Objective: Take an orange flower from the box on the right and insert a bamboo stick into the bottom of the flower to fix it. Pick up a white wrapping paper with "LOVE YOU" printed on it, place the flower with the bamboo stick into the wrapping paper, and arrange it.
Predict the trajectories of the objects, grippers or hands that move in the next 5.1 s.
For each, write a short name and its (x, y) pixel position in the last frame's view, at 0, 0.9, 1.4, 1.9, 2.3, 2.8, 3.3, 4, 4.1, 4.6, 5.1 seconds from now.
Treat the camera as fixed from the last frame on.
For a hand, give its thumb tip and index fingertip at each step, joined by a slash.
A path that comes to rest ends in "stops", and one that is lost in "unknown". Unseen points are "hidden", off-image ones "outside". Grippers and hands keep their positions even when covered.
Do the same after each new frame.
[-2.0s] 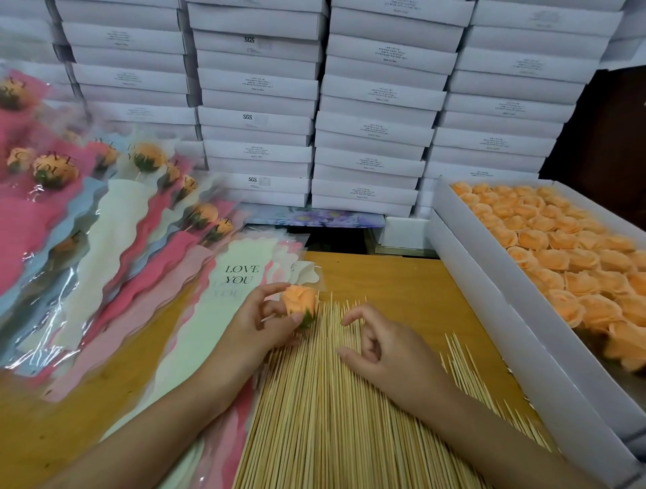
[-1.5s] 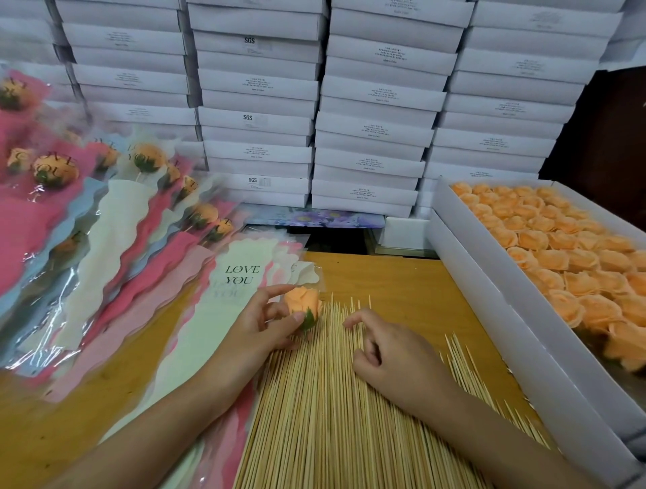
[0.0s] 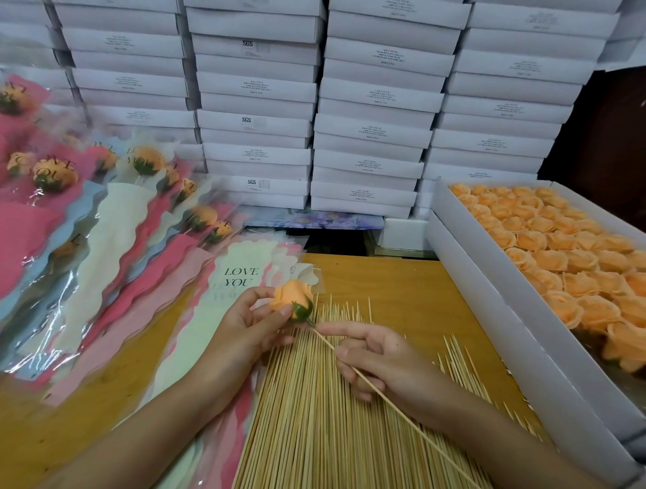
orange rose head: (294, 299) (295, 301) (292, 288) (209, 225) (291, 178) (319, 181) (312, 185) (335, 174) (345, 174) (377, 184) (367, 187)
bamboo stick: (392, 405) (391, 406) (387, 390) (330, 342) (362, 307) (368, 306) (366, 309) (376, 302) (381, 302) (392, 301) (389, 302)
white LOVE YOU wrapping sleeve: (194, 348) (194, 348) (194, 348) (194, 348) (194, 348) (194, 348) (200, 363) (223, 374) hidden (322, 425) (308, 433)
left hand: (291, 309)/(289, 295) (291, 310)/(290, 296) (289, 300)/(286, 280) (189, 228)/(202, 228) (214, 289)/(212, 268) (232, 310)/(207, 269) (228, 308)/(207, 268) (238, 289)/(255, 260) (257, 303)/(279, 263) (311, 353)/(315, 359) (296, 395)/(325, 315)
right hand: (331, 351)/(311, 328) (330, 350)/(308, 332) (334, 343)/(319, 328) (336, 350)/(324, 358) (363, 316)/(346, 313) (368, 313)/(353, 307) (365, 313)/(350, 310) (375, 308)/(359, 302) (379, 304)/(363, 298) (389, 297)/(375, 290) (386, 298)/(371, 294)

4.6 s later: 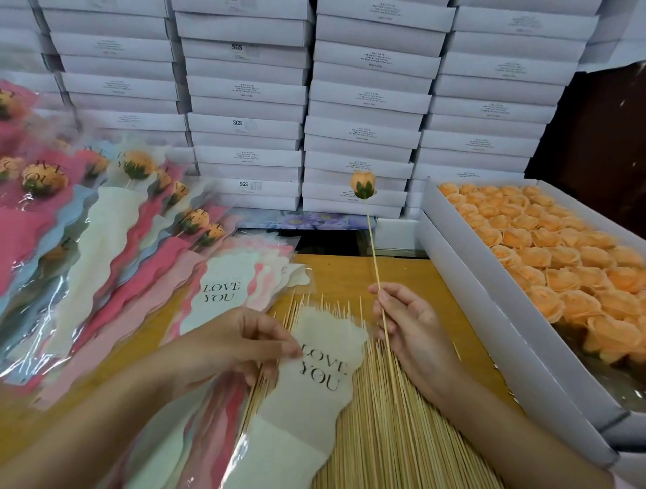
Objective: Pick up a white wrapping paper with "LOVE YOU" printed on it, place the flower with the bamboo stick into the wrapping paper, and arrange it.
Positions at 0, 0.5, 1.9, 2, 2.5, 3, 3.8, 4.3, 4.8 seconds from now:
orange rose head: (363, 184) (354, 187) (343, 195) (347, 192) (390, 192) (467, 127) (470, 152) (385, 200) (401, 184)
bamboo stick: (381, 298) (377, 300) (373, 305) (376, 304) (381, 303) (401, 252) (379, 261) (338, 300) (344, 297)
white LOVE YOU wrapping sleeve: (298, 413) (286, 423) (309, 423) (310, 429) (280, 420) (273, 442) (280, 437) (272, 433) (280, 414)
left hand: (300, 351)/(304, 357) (286, 393)/(314, 314) (322, 352)/(328, 298) (318, 356)/(333, 302) (295, 318)/(303, 304) (302, 330)/(310, 312) (298, 318)/(298, 325) (295, 313)/(296, 318) (306, 328)/(302, 299)
right hand: (378, 295)/(364, 288) (375, 296)/(360, 292) (367, 299)/(355, 296) (369, 297)/(358, 294) (376, 295)/(369, 278) (390, 258)/(393, 246) (383, 252)/(381, 247) (334, 294)/(333, 298) (343, 283)/(343, 275)

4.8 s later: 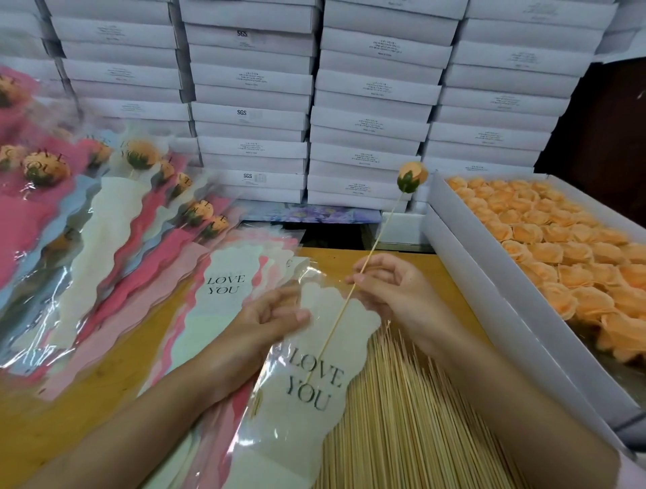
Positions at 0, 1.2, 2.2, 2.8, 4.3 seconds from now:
orange rose head: (412, 176) (415, 202) (376, 234) (384, 256) (339, 294)
bamboo stick: (351, 291) (349, 315) (325, 336) (317, 358) (300, 380)
left hand: (313, 322)/(308, 293) (334, 361)/(318, 356) (323, 347)/(332, 334) (325, 355)/(324, 355) (321, 344)/(327, 341)
right hand: (350, 277)/(351, 269) (386, 243)/(384, 222) (388, 245)/(392, 243) (386, 251)/(377, 234) (335, 280)/(350, 282)

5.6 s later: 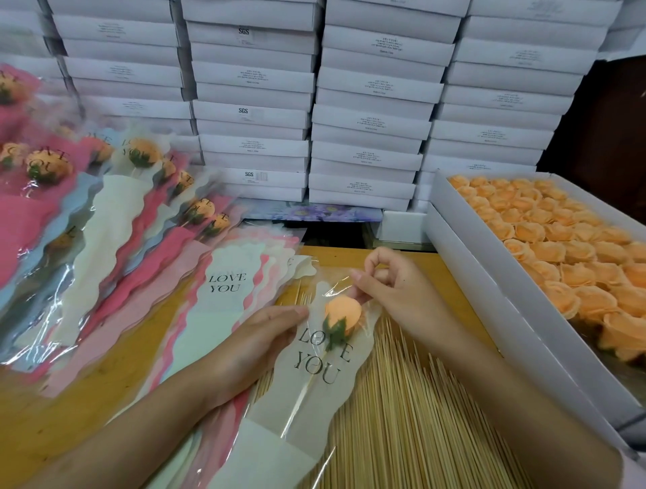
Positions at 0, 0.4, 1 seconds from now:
left hand: (308, 315)/(323, 327) (318, 308)/(339, 323) (328, 325)/(343, 317)
right hand: (351, 271)/(365, 279) (353, 261)/(364, 279) (336, 300)/(357, 300)

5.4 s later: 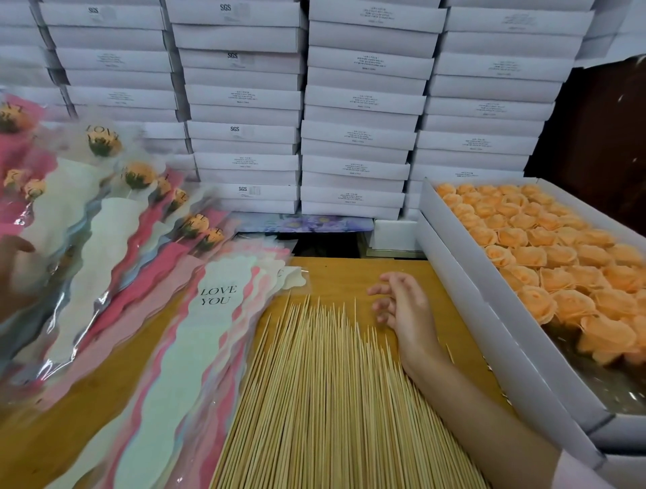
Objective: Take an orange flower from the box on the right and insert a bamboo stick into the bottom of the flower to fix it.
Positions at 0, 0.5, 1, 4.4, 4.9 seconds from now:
orange rose head: (607, 338) (607, 338) (607, 338) (520, 260) (329, 332)

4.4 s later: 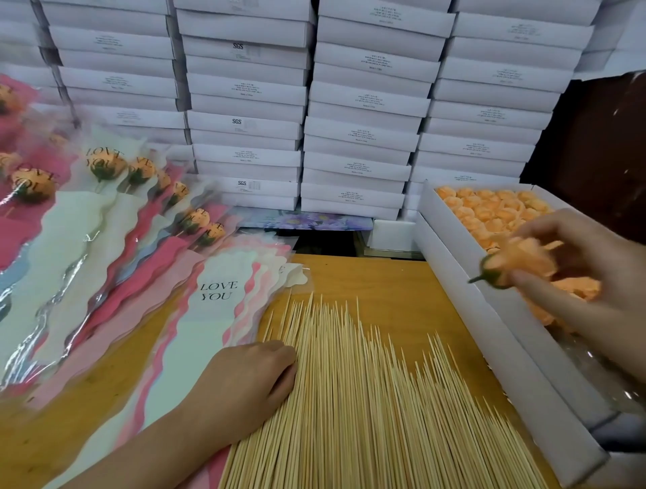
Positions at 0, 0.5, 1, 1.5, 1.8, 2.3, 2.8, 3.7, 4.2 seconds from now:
orange rose head: (517, 263) (328, 330) (315, 337) (285, 310) (287, 312) (275, 310) stops
bamboo stick: hidden hidden hidden hidden hidden (364, 339) (360, 373) (365, 409) (366, 410)
left hand: (299, 357)/(283, 374) (301, 352)/(306, 321) (307, 362)/(310, 333) (282, 326)/(282, 299) (283, 328)/(285, 300) (283, 328)/(284, 296) (284, 323)/(283, 296) (275, 317)/(284, 296) (276, 318)/(284, 296)
right hand: (491, 277)/(492, 232) (321, 337)/(315, 315) (317, 346)/(314, 314) (341, 334)/(348, 316) (352, 338)/(343, 316) (356, 312)/(362, 274) (340, 322)/(339, 278) (316, 373)/(283, 340) (316, 371)/(285, 341)

